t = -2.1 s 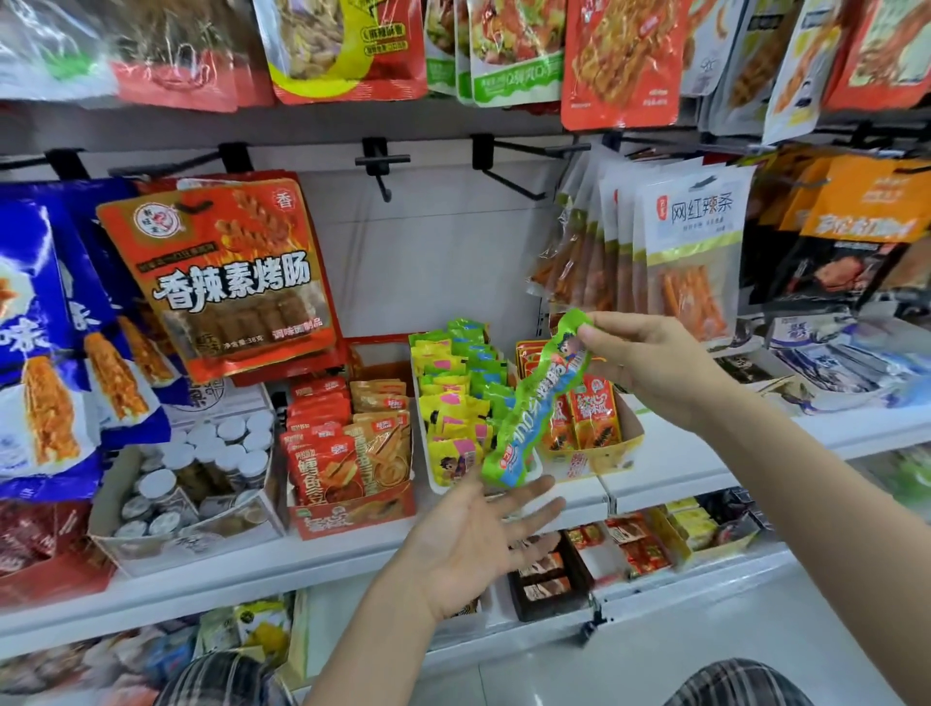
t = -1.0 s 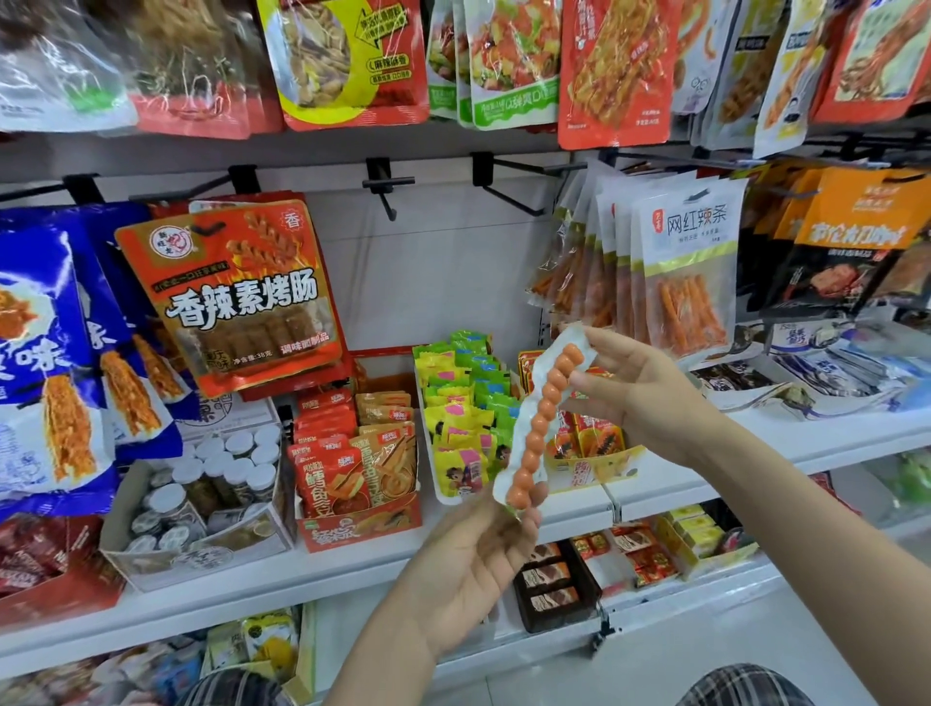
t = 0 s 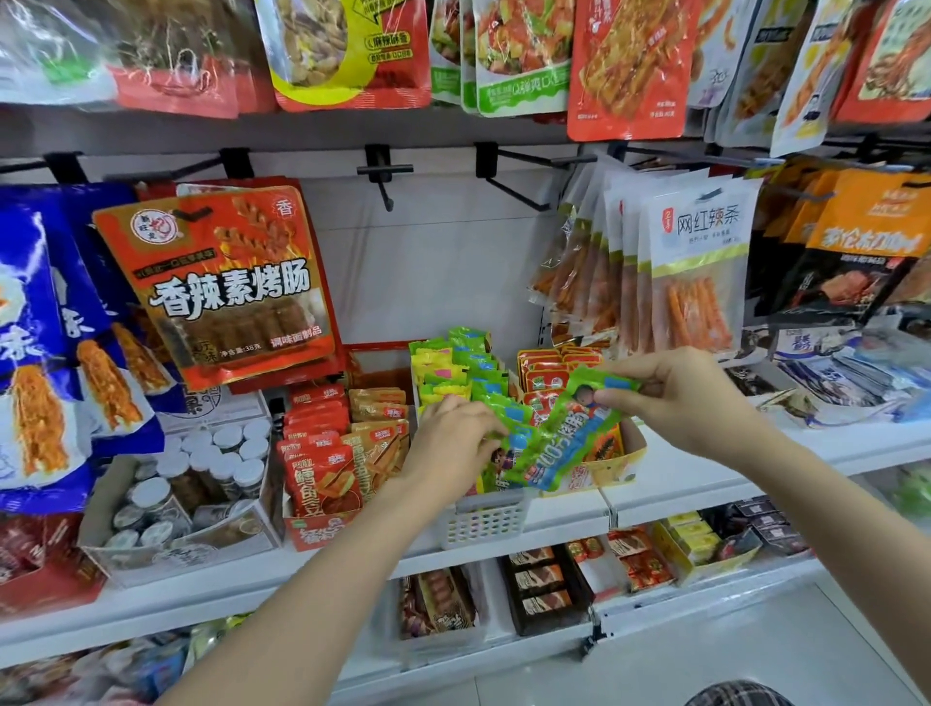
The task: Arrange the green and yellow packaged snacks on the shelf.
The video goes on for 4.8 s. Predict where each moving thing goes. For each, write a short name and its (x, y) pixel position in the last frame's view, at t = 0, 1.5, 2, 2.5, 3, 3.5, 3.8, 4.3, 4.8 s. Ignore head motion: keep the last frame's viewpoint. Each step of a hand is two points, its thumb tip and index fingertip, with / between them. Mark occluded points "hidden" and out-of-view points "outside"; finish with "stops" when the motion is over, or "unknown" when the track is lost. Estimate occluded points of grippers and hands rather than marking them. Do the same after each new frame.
green and blue sausage snack packet: (572, 428) (506, 474) hidden hidden hidden hidden hidden hidden hidden
green and blue sausage snack packet: hidden (512, 434) (565, 387) (544, 391) (523, 402) (542, 400) (553, 415) (612, 361) (553, 407)
left hand: (503, 438)/(512, 426) (504, 412)/(502, 412) (519, 449)/(524, 421) (487, 433)/(539, 442) (530, 486)/(516, 443) (496, 442)/(502, 418) (522, 479)/(527, 444) (511, 452)/(496, 399) (495, 479)/(508, 459)
right hand: (593, 393)/(582, 377) (529, 418)/(537, 391) (594, 294)/(601, 298) (592, 310)/(597, 317) (575, 336)/(567, 324) (571, 351)/(555, 350) (591, 337)/(556, 330) (637, 341)/(629, 341) (573, 376)/(584, 392)

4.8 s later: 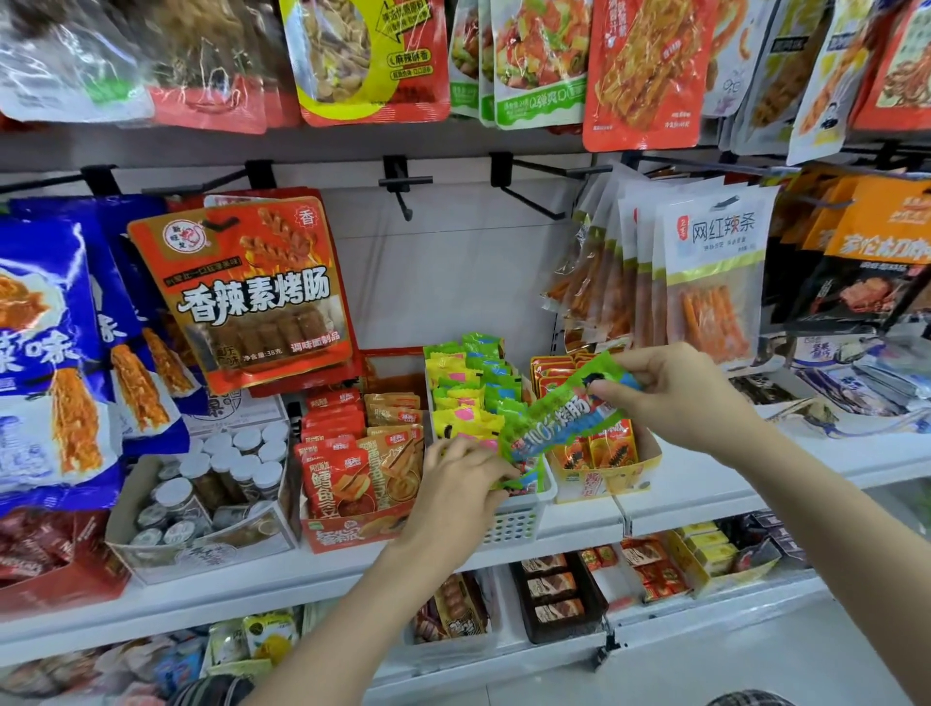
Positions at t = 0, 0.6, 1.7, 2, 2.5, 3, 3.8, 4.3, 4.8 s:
green and blue sausage snack packet: (567, 413) (524, 451) hidden hidden hidden hidden hidden hidden hidden
green and blue sausage snack packet: hidden hidden (543, 412) (584, 370) (564, 388) (578, 388) (570, 390) (582, 390) (591, 390)
left hand: (509, 484)/(522, 464) (507, 474)/(515, 469) (506, 486)/(506, 481) (546, 448)/(515, 404) (507, 430)/(529, 426) (552, 454)/(556, 416) (533, 442)/(560, 434) (528, 422)/(528, 385) (523, 477)/(527, 442)
right hand: (587, 383)/(598, 399) (518, 462)/(532, 454) (565, 381)/(576, 382) (621, 297)/(631, 302) (604, 312)/(621, 311) (620, 298)/(595, 316) (622, 323)/(602, 298) (635, 353)/(626, 312) (615, 366)/(617, 329)

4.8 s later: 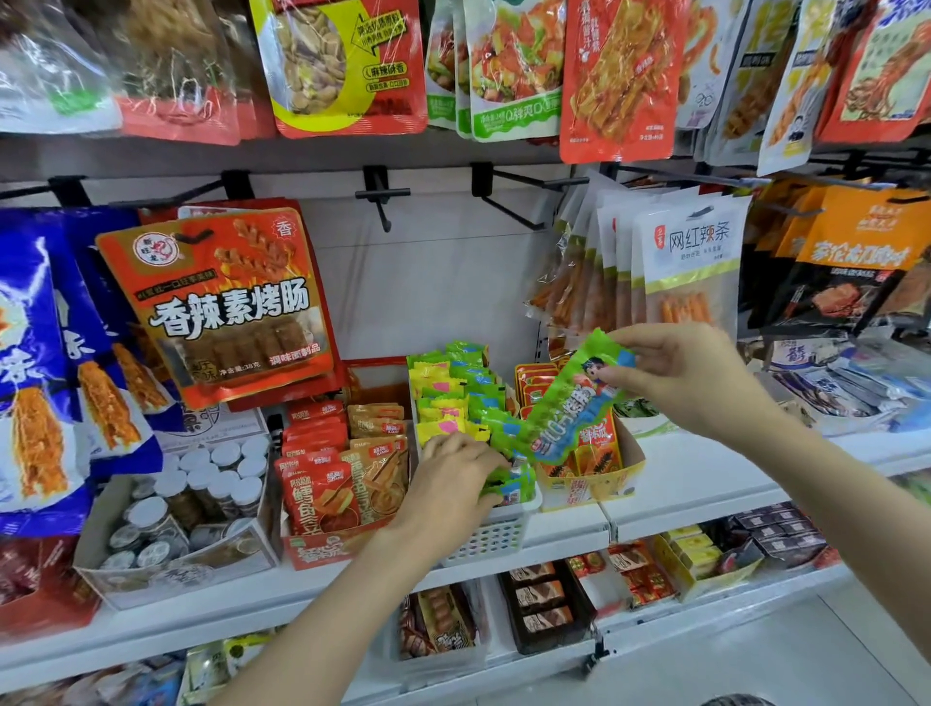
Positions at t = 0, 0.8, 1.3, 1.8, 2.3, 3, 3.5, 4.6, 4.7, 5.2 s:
green and blue sausage snack packet: (573, 399) (511, 450) hidden hidden hidden hidden hidden hidden hidden hidden
green and blue sausage snack packet: hidden hidden (503, 440) (589, 373) (573, 394) (566, 413) (567, 389) (583, 381) (579, 382) (506, 447)
left hand: (508, 487)/(511, 451) (495, 482)/(501, 476) (498, 489)/(500, 477) (549, 463)/(513, 413) (520, 456)/(500, 472) (540, 495)/(524, 446) (491, 427)/(537, 435) (513, 492)/(509, 419) (510, 493)/(507, 438) (503, 490)/(506, 461)
right hand: (595, 375)/(598, 338) (505, 463)/(508, 461) (512, 442)/(518, 445) (630, 309)/(632, 302) (624, 326)/(625, 309) (602, 360)/(587, 321) (612, 349)/(601, 330) (609, 358)/(615, 323) (601, 356)/(603, 326) (509, 458)/(510, 440)

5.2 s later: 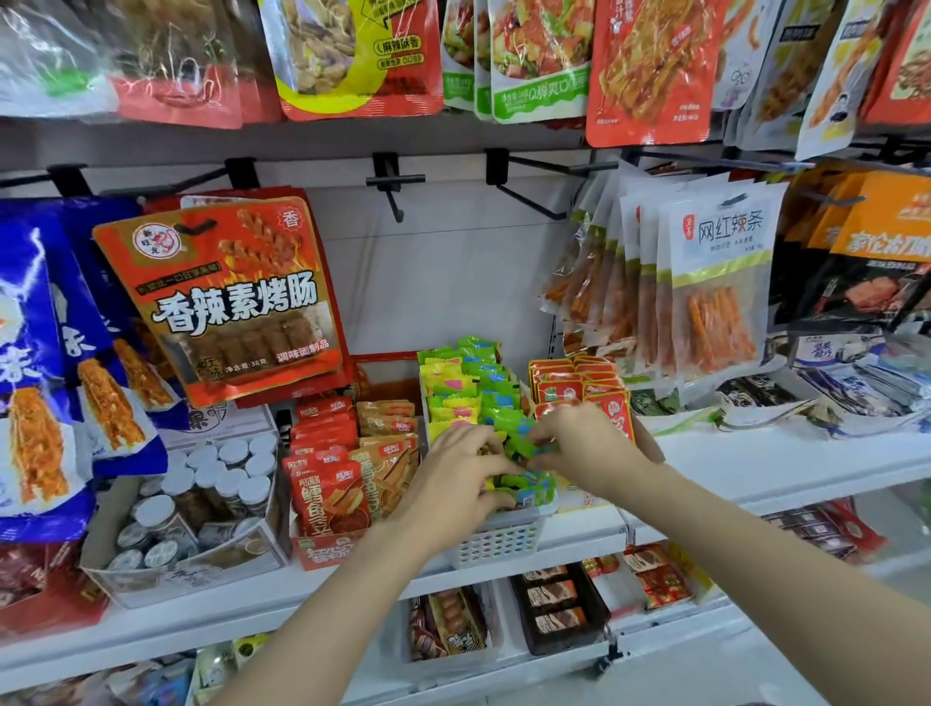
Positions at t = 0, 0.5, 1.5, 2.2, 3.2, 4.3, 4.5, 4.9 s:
green and blue sausage snack packet: hidden (521, 441) (615, 370) (604, 385) (587, 406) (565, 402) (529, 429) (514, 444)
left hand: (519, 494)/(522, 463) (518, 492)/(521, 462) (563, 442)/(547, 413) (567, 441)/(598, 434) (556, 465)/(555, 428) (513, 506)/(523, 461) (516, 502)/(526, 458) (514, 501)/(520, 466)
right hand: (526, 460)/(526, 441) (527, 414)/(529, 418) (660, 296)/(673, 298) (668, 304)/(660, 302) (664, 327)/(626, 307) (582, 369)/(574, 343) (532, 404)/(529, 380) (521, 444)/(526, 438)

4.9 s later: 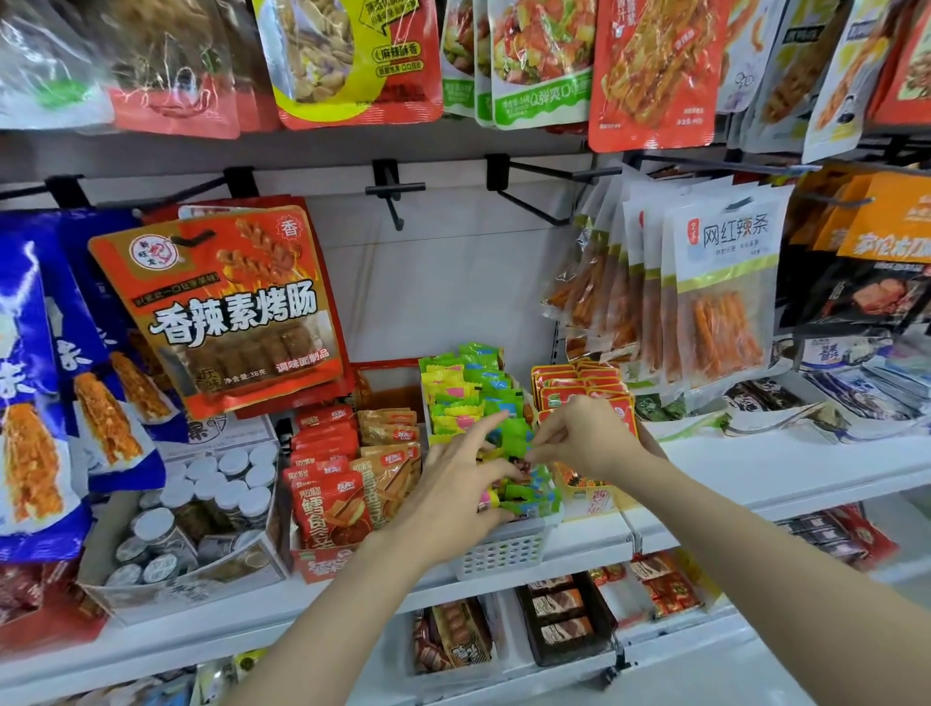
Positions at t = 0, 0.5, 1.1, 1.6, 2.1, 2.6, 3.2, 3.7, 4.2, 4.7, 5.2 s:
green and blue sausage snack packet: hidden (517, 437) (643, 372) (601, 391) (583, 384) (583, 416) (562, 411) (626, 355) (527, 418) (516, 453) hidden
left hand: (519, 512)/(524, 475) (521, 510)/(526, 470) (546, 481)/(515, 390) (543, 471)/(538, 480) (531, 440)/(570, 436) (567, 492)/(528, 416) (541, 457)/(524, 419) (546, 512)/(519, 414) (534, 504)/(532, 461) (526, 503)/(519, 470) (526, 498)/(524, 464)
right hand: (525, 453)/(530, 446) (521, 443)/(534, 440) (680, 320)/(699, 323) (646, 317)/(658, 322) (641, 321)/(642, 317) (628, 363)/(616, 321) (648, 318)/(614, 314) (652, 332)/(655, 313) (542, 398)/(545, 382) (519, 453)/(517, 453) (504, 439)/(510, 421)

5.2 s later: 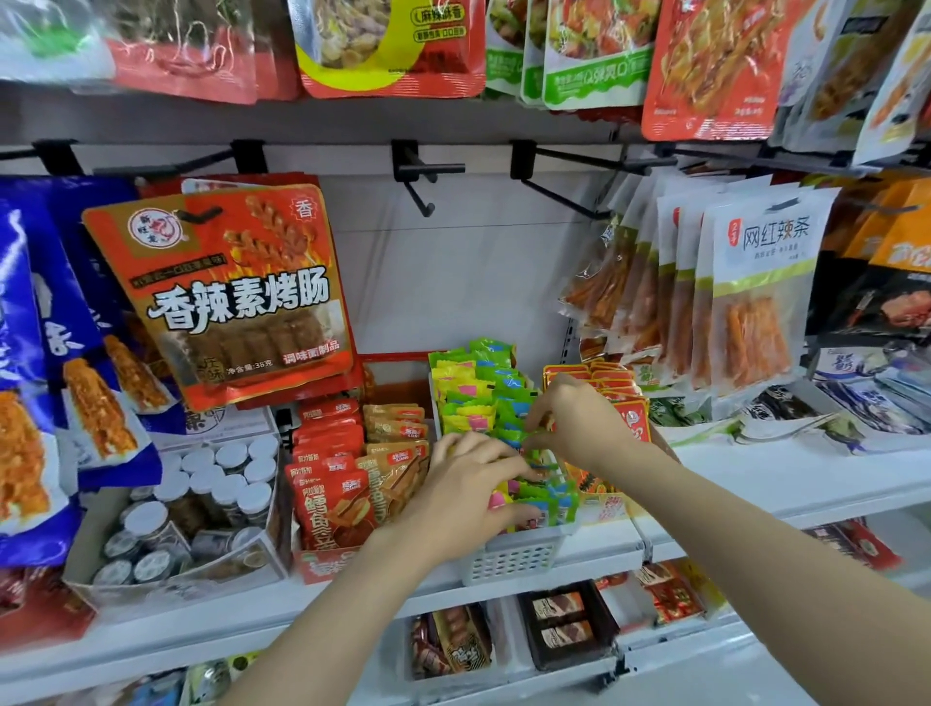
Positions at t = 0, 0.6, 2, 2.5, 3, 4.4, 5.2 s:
green and blue sausage snack packet: (516, 432) (628, 369) (621, 412) (604, 404) (608, 388) (543, 414) hidden
left hand: (544, 506)/(541, 469) (577, 470)/(528, 404) (596, 486)/(580, 443) (555, 445)/(592, 446) (572, 453)/(547, 402) (551, 507)/(541, 457) (549, 504)/(531, 463)
right hand: (519, 442)/(526, 423) (671, 314)/(685, 312) (665, 358)/(647, 309) (671, 357)/(653, 334) (671, 341)/(661, 322) (556, 389)/(554, 363) (546, 409)/(541, 406)

